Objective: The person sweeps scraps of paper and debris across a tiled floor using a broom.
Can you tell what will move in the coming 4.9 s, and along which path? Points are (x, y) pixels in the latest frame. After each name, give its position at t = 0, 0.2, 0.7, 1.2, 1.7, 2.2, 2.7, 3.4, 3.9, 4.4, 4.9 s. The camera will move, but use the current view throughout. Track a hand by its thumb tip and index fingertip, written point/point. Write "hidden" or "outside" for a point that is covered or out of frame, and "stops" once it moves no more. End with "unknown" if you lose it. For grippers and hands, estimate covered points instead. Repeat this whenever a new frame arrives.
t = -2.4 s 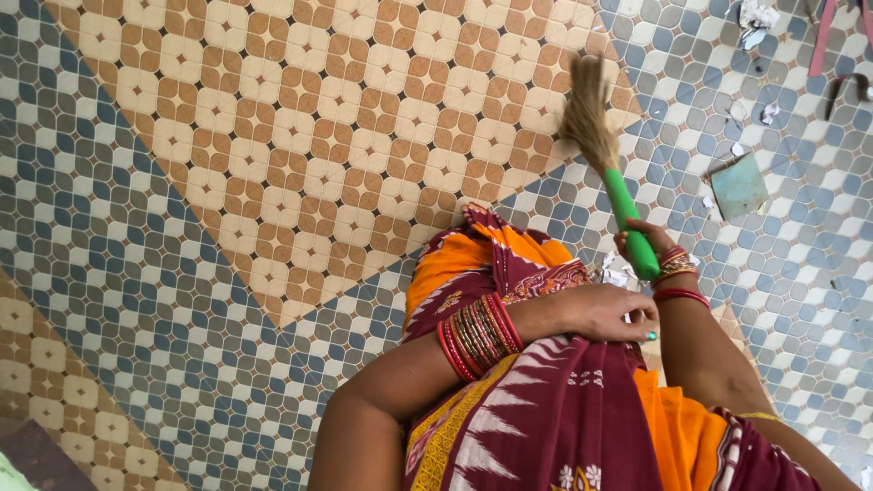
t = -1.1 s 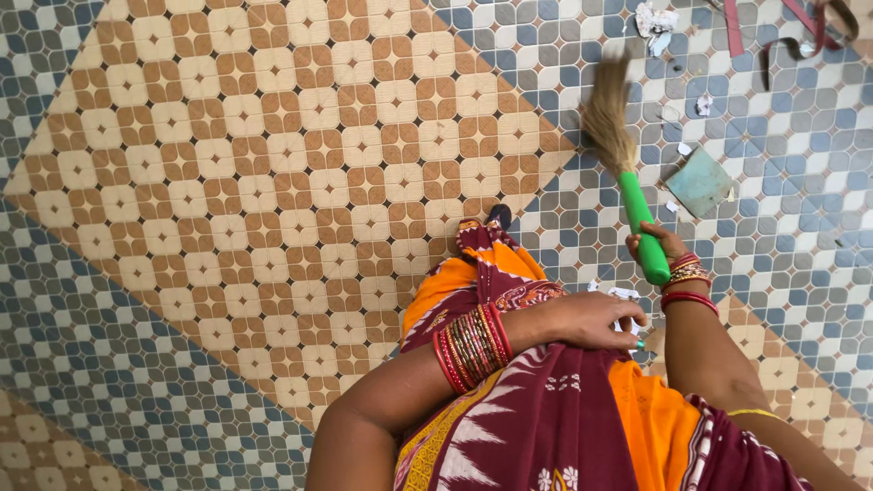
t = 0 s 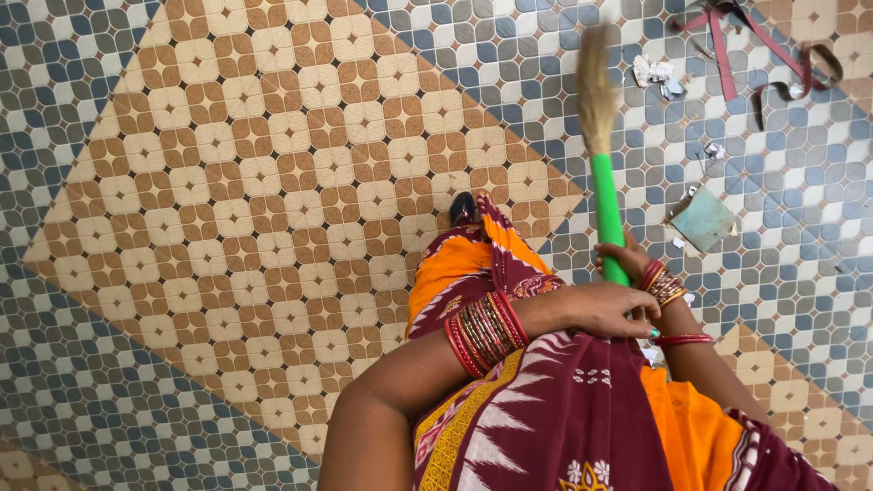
grass broom with green handle: (600, 158) (499, 142) (535, 121) (650, 159) (531, 119) (703, 49) (813, 131) (730, 134) (742, 61) outside outside
tangled red-brown strap: (764, 52) (764, 52) (764, 52) (764, 52) (764, 52) (764, 52) (827, 63) (816, 89) stops
crumpled white paper wad: (652, 71) (652, 71) (652, 71) (727, 95) (753, 93) (753, 93) (802, 177) (802, 214) stops
left hand: (650, 333)/(654, 316) (642, 313)/(645, 297) (616, 283)/(619, 272) (619, 292)/(626, 282) (672, 249)/(671, 238) (717, 222)/(709, 216) (746, 214)/(732, 212) (776, 228)/(765, 225) (807, 188)/(789, 188) (831, 117)/(818, 121) (871, 57)/(852, 70)
right hand: (598, 248)/(601, 238) (540, 229)/(541, 205) (562, 179)/(563, 180) (618, 210)/(619, 216) (565, 186)/(562, 175) (698, 106)/(690, 120) (762, 162)/(755, 169) (722, 193)/(710, 199) (705, 154)/(703, 151) (726, 61)/(717, 68) (755, 57)/(758, 56)

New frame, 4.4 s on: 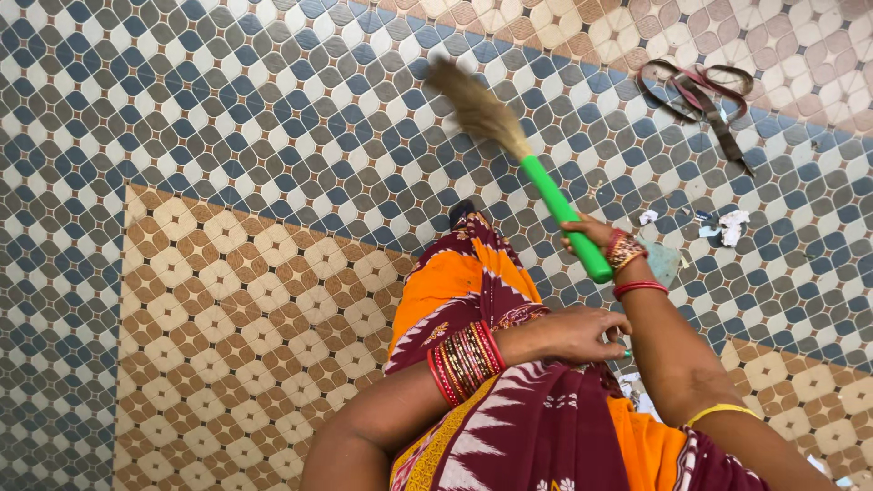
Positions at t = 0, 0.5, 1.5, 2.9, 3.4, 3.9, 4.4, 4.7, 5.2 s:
grass broom with green handle: (528, 161) (584, 129) (706, 147) (666, 142) (747, 153) (643, 39) (807, 76) (872, 135) (819, 173)
left hand: (621, 354)/(625, 331) (620, 322)/(626, 302) (692, 312)/(695, 292) (709, 312)/(713, 307) (714, 253)/(717, 256) (765, 212)/(762, 218) (823, 212)/(811, 218) (854, 207)/(832, 218) (850, 209)/(829, 224)
right hand: (560, 225)/(561, 221) (580, 225)/(588, 209) (698, 200)/(684, 209) (629, 224)/(637, 213) (686, 189)/(679, 196) (633, 125)/(642, 100) (775, 132)/(761, 137) (794, 171)/(792, 176) (750, 209)/(742, 210)

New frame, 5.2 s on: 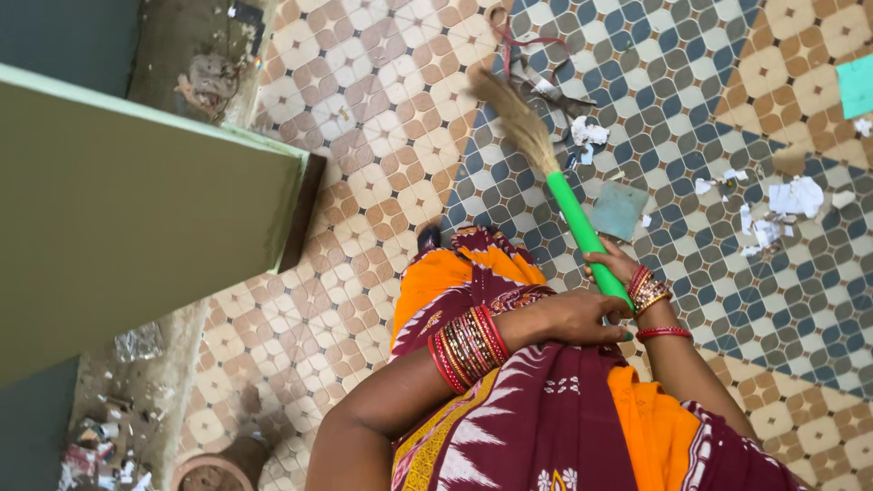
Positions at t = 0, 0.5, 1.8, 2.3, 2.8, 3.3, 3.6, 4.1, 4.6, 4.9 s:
grass broom with green handle: (554, 177) (616, 292) (579, 265) (569, 234) (628, 268) (618, 226) (652, 211) (651, 262) (677, 256) (695, 306)
left hand: (625, 337)/(630, 317) (566, 364)/(572, 351) (494, 354)/(509, 351) (534, 350)/(539, 344) (574, 354)/(580, 350) (590, 353)/(597, 345) (606, 356)/(615, 350) (626, 356)/(628, 350) (648, 367)/(646, 361) (685, 356)/(684, 351)
right hand: (585, 256)/(581, 241) (574, 355)/(566, 354) (515, 331)/(526, 324) (521, 272)/(523, 277) (557, 328)/(573, 322) (565, 262)/(570, 261) (589, 291)/(602, 282) (595, 292)/(596, 292) (609, 324)/(619, 319) (648, 322)/(638, 325)

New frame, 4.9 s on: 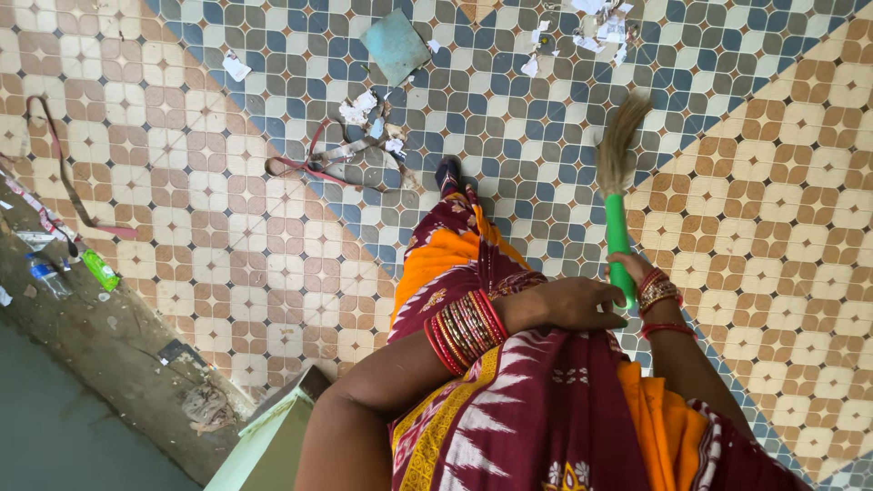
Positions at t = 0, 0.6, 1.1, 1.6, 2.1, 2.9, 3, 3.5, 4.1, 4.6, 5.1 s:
grass broom with green handle: (614, 199) (509, 98) (655, 112) (544, 71) (650, 51) (558, 33) (565, 32) (636, 66) (654, 38) (683, 26) outside
large white paper scrap: (591, 4) (591, 4) (591, 4) (591, 4) (591, 4) (591, 4) (591, 4) (591, 4) outside outside outside
left hand: (620, 326)/(622, 304) (630, 225)/(625, 213) (646, 216)/(643, 206) (689, 191)/(680, 187) (711, 186)/(702, 174) (730, 180)/(715, 175) (733, 177)/(718, 169) (737, 169)/(724, 157) (759, 169)/(753, 163) (766, 106)/(759, 98) (798, 23)/(778, 32)
right hand: (599, 251)/(598, 253) (556, 192)/(554, 168) (642, 183)/(642, 185) (561, 149)/(561, 141) (665, 161)/(665, 147) (604, 128)/(602, 107) (616, 137)/(617, 112) (632, 135)/(632, 137) (675, 152)/(673, 136) (675, 90)/(673, 97) (655, 48)/(648, 31)

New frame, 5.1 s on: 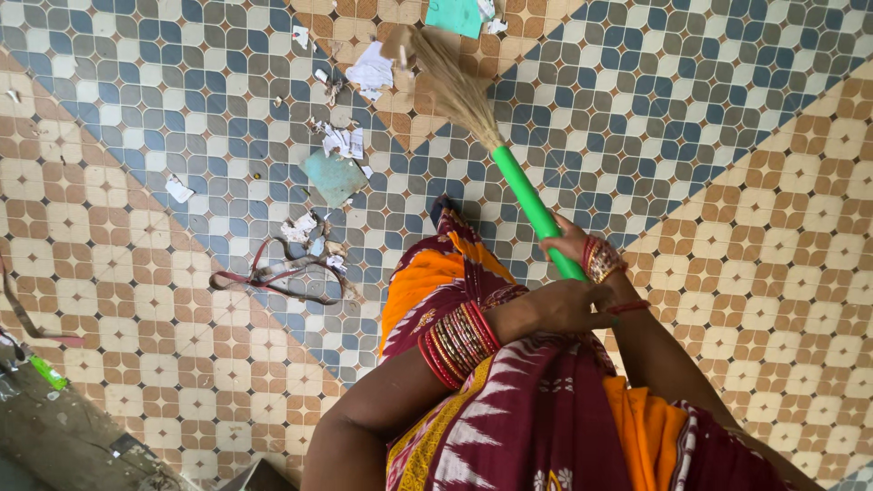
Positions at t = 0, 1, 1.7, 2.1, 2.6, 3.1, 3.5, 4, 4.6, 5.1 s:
grass broom with green handle: (499, 151) (578, 127) (494, 81) (631, 57) (517, 49) (646, 26) (533, 31) (590, 51) (525, 36) (452, 82)
brown cardboard scrap: (398, 45) (378, 34) (378, 34) (378, 34) (378, 34) (378, 34) (378, 34) (378, 34) (378, 34) (349, 43)
left hand: (613, 323)/(608, 310) (612, 264)/(613, 249) (651, 199)/(646, 186) (659, 175)/(653, 164) (681, 151)/(669, 150) (693, 127)/(681, 118) (709, 108)/(694, 105) (709, 96)/(696, 94) (682, 107)/(669, 99) (638, 157)/(627, 144)
right hand: (542, 246)/(541, 220) (605, 232)/(606, 218) (547, 161)/(542, 145) (640, 152)/(640, 144) (559, 130)/(554, 120) (646, 99)/(645, 99) (576, 108)/(572, 98) (619, 122)/(616, 115) (606, 116)/(592, 103) (529, 131)/(520, 117)

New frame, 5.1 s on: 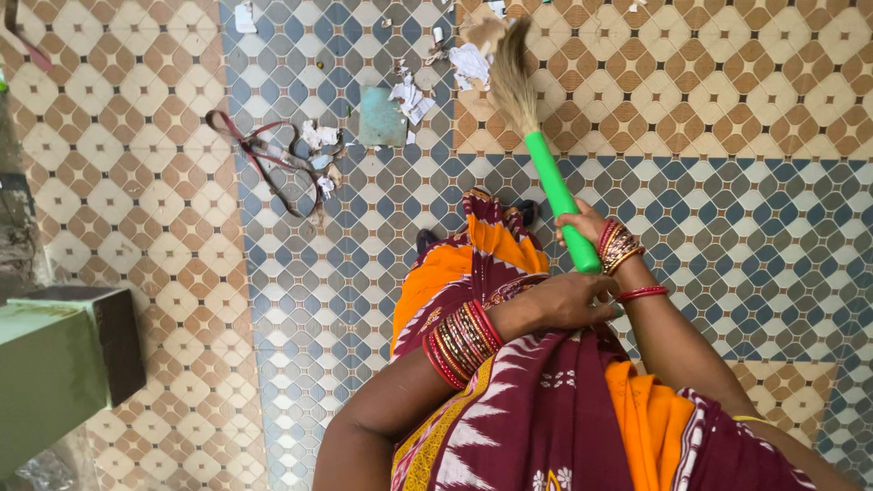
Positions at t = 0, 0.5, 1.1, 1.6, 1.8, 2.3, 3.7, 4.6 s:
grass broom with green handle: (533, 136) (435, 172) (385, 175) (363, 176) (370, 238) (353, 149) (279, 223) (241, 214)
tangled red-brown strap: (270, 158) (270, 158) (270, 158) (260, 109) (243, 111) stops
crumpled white paper wad: (319, 135) (319, 135) (319, 135) (283, 28) stops
brown cardboard scrap: (483, 33) (419, 5) stops
left hand: (615, 313)/(615, 296) (582, 276)/(578, 245) (534, 220)/(526, 199) (523, 194)/(515, 177) (526, 185)/(515, 172) (498, 195)/(485, 178) (371, 236)/(370, 220) (326, 259)/(324, 239)
right hand: (557, 222)/(559, 205) (529, 244)/(517, 214) (457, 182)/(450, 171) (462, 204)/(448, 183) (453, 226)/(439, 216) (407, 153)/(416, 149) (356, 224)/(350, 212) (294, 224)/(302, 214)

